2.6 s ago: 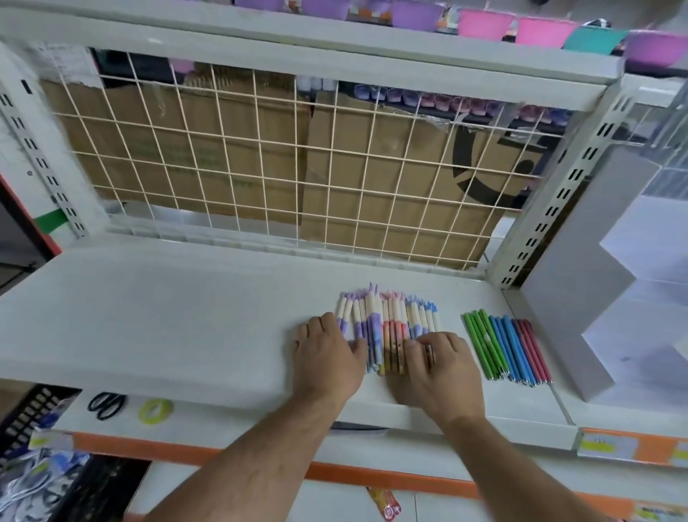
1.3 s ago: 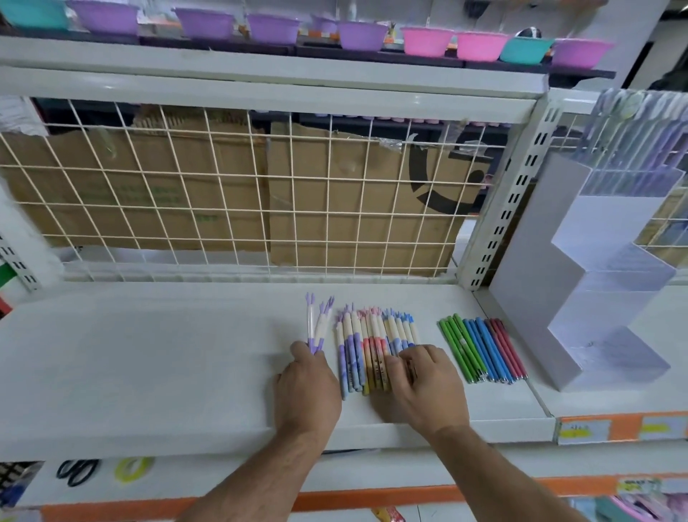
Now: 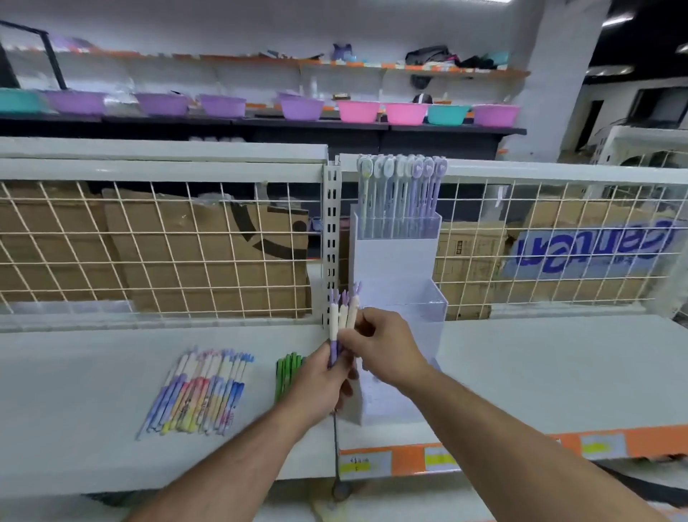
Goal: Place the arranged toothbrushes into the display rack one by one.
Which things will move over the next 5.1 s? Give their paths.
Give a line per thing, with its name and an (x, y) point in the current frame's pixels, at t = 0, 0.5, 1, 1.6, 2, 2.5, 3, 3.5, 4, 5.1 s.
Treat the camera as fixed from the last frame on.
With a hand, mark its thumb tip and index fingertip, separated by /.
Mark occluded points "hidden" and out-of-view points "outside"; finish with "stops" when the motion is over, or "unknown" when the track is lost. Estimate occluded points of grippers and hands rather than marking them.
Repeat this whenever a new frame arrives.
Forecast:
purple and cream toothbrush: (351, 323) (387, 259) (375, 246) (364, 264) stops
purple and cream toothbrush: (343, 327) (355, 329) (355, 328) (356, 328) (357, 328) (362, 329) (380, 251) (369, 267) (366, 273) (366, 276)
purple and cream toothbrush: (333, 334) (351, 332) (350, 330) (351, 330) (352, 329) (357, 332) (355, 333) (354, 333) (360, 335) (377, 271)
left hand: (349, 346)/(356, 359) (364, 336)/(375, 337) (362, 339)/(374, 339) (363, 339)/(376, 338) (363, 339)/(376, 339) (369, 342)/(380, 340) (364, 345)/(376, 356) (362, 345)/(375, 349) (367, 347)/(381, 353) (390, 380)/(386, 370)
right hand: (344, 334)/(354, 344) (389, 249)/(392, 257) (376, 235)/(378, 244) (363, 260)/(368, 267) (367, 266)/(370, 273) (368, 315)/(369, 311) (390, 220)/(393, 228) (370, 245)/(376, 250) (377, 270)/(382, 273) (374, 241)/(383, 248)

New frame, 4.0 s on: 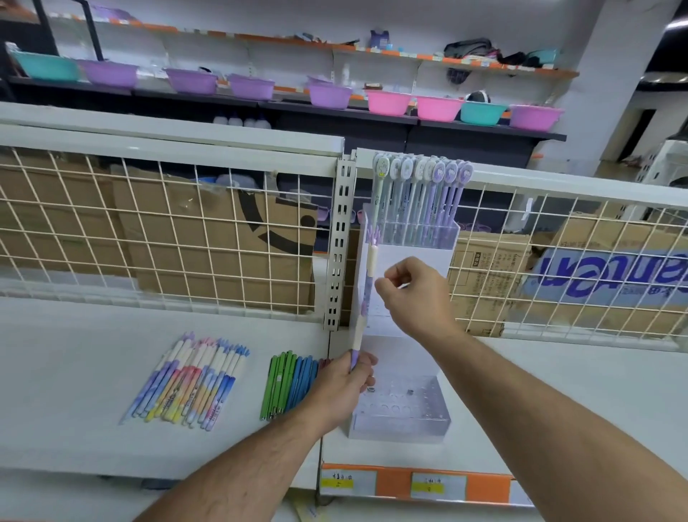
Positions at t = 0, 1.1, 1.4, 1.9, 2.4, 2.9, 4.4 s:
purple and cream toothbrush: (357, 344) (381, 280) (375, 286) (372, 288) (371, 289) (370, 288) (370, 283)
left hand: (363, 358)/(378, 366) (384, 395)/(381, 384) (383, 395)/(380, 385) (382, 395)/(380, 385) (382, 395)/(380, 386) (382, 397)/(380, 385) (283, 401)/(288, 394)
right hand: (382, 279)/(386, 282) (382, 247)/(391, 256) (373, 264)/(385, 261) (368, 278)/(377, 283) (366, 284)/(380, 291) (363, 289)/(378, 294) (302, 345)/(311, 343)

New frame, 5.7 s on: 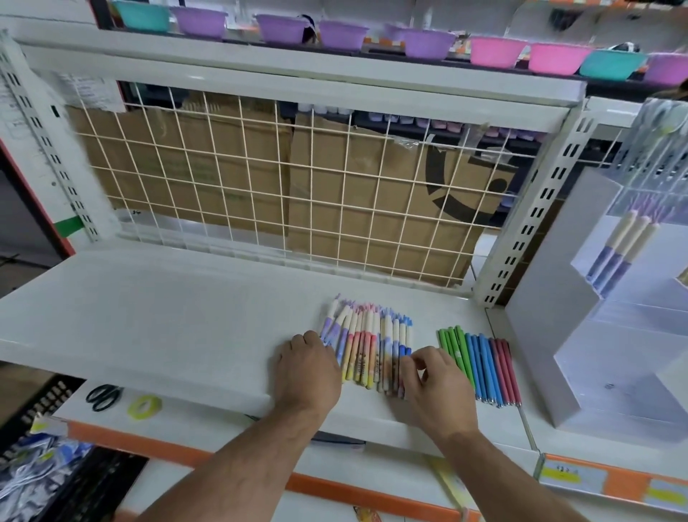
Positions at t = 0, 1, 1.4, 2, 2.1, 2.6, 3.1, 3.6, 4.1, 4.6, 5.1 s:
purple and cream toothbrush: hidden (408, 328) (525, 349) (660, 366) (673, 361) outside (660, 255) stops
purple and cream toothbrush: hidden (407, 309) (519, 326) (627, 323) (624, 323) (608, 316) (608, 316) (614, 317) (641, 326) (647, 324) outside
purple and cream toothbrush: hidden (393, 298) (503, 317) (603, 320) (600, 320) (589, 315) (590, 316) (596, 316) (603, 324) stops
left hand: (323, 341)/(316, 344) (383, 339)/(390, 350) (505, 364)/(515, 372) (614, 360)/(633, 363) (616, 359)/(637, 361) (607, 353)/(623, 365) (606, 354)/(622, 366) (610, 355)/(625, 368) (611, 359)/(629, 368) (613, 357)/(631, 370) (613, 353)/(627, 370)
right hand: (405, 357)/(408, 365) (401, 334)/(406, 338) (504, 341)/(515, 357) (620, 344)/(634, 352) (630, 340)/(646, 348) outside (637, 240)/(644, 248) (631, 244)/(634, 254) (634, 326)/(641, 327) (630, 325)/(641, 328) (670, 233)/(672, 240)

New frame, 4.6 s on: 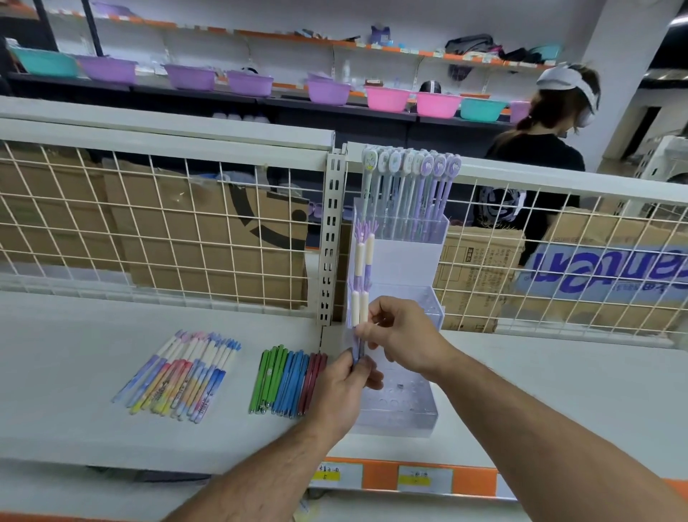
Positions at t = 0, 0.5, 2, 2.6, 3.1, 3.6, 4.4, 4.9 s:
purple and cream toothbrush: (363, 326) (382, 259) (369, 273) (369, 273) (369, 273) hidden hidden hidden
purple and cream toothbrush: (356, 327) (352, 325) (366, 318) (382, 261) (377, 271) (372, 276) stops
left hand: (363, 358)/(376, 368) (361, 355)/(373, 368) (379, 376)/(377, 374) (371, 393)/(371, 386) (369, 391)/(370, 384) (369, 392)/(370, 385) (370, 391)/(369, 382) (302, 407)/(303, 386)
right hand: (357, 328)/(366, 329) (384, 248)/(385, 254) (368, 313)/(371, 321) (388, 252)/(386, 261) (382, 264)/(379, 275) (379, 276)/(375, 286) (372, 312)/(375, 308) (317, 371)/(319, 362)

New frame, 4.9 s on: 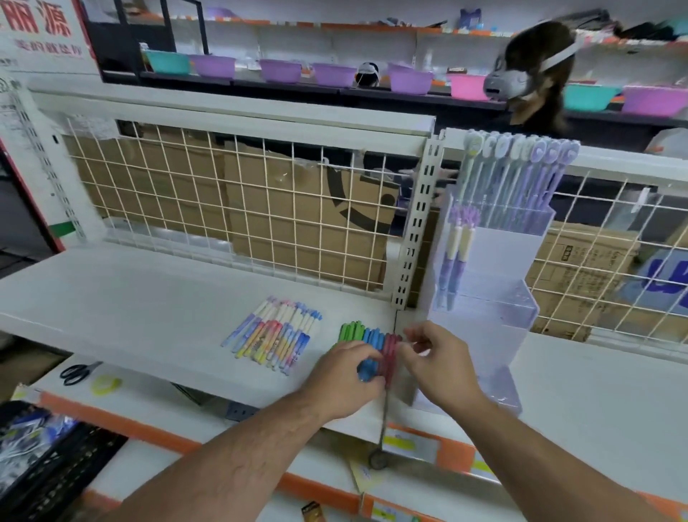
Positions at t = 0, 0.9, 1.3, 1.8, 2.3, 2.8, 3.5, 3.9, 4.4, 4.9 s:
purple and cream toothbrush: hidden (243, 321) (241, 320) (243, 309) (308, 315) (432, 319) (500, 244) (479, 256) (473, 259) (474, 258)
purple and cream toothbrush: hidden (240, 318) (238, 320) (239, 308) (304, 312) (421, 322) (445, 326) (448, 327) (453, 330) (462, 333)
left hand: (384, 377)/(384, 358) (235, 333)/(236, 323) (229, 330)/(228, 330) (227, 317)/(228, 323) (292, 324)/(291, 338) (420, 342)/(426, 351) (454, 343)/(459, 344) (456, 345)/(460, 342) (461, 346)/(465, 348) (467, 351)/(474, 346)
right hand: (400, 346)/(403, 338) (299, 346)/(304, 353) (298, 346)/(303, 354) (300, 345)/(306, 354) (313, 322)/(314, 324) (433, 324)/(433, 332) (504, 232)/(505, 241) (481, 248)/(482, 258) (477, 259)/(477, 263) (459, 327)/(467, 330)

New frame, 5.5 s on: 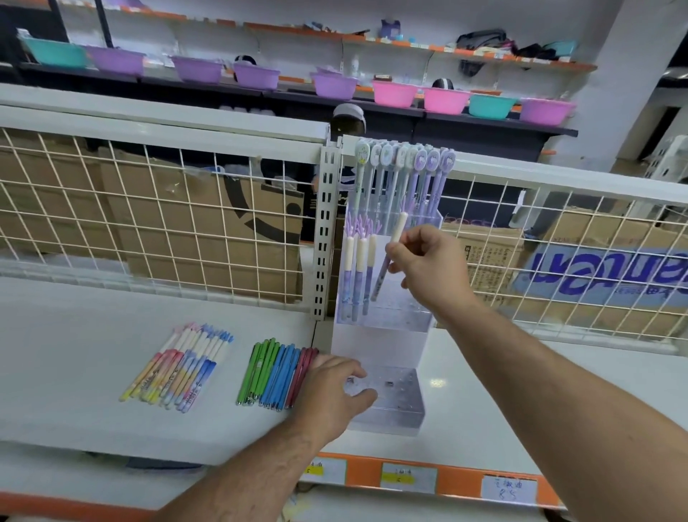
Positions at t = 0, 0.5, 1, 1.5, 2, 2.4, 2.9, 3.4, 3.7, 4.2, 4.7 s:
purple and cream toothbrush: (388, 256) (374, 273) stops
bunch of pink and cream toothbrushes: (156, 364) (156, 364) (156, 364) (156, 364) (156, 364) (156, 364) (154, 356) (151, 356) (148, 356) (136, 345) (184, 341)
left hand: (377, 390)/(368, 374) (376, 388)/(368, 371) (376, 388)/(368, 370) (366, 393)/(362, 375) (229, 391)/(237, 387) (151, 363)/(143, 357) (147, 365)/(135, 357) (145, 365)/(128, 367) (128, 370)/(128, 370) (127, 354)/(126, 362) (172, 358)/(177, 376)
right hand: (392, 243)/(396, 249) (374, 266)/(376, 274) (373, 286)/(378, 279) (365, 324)/(370, 318) (259, 368)/(261, 365) (189, 379)/(199, 382) (187, 381)/(202, 387) (187, 382)/(203, 388) (188, 383)/(203, 388) (186, 380)/(202, 388) (185, 351)/(177, 359)

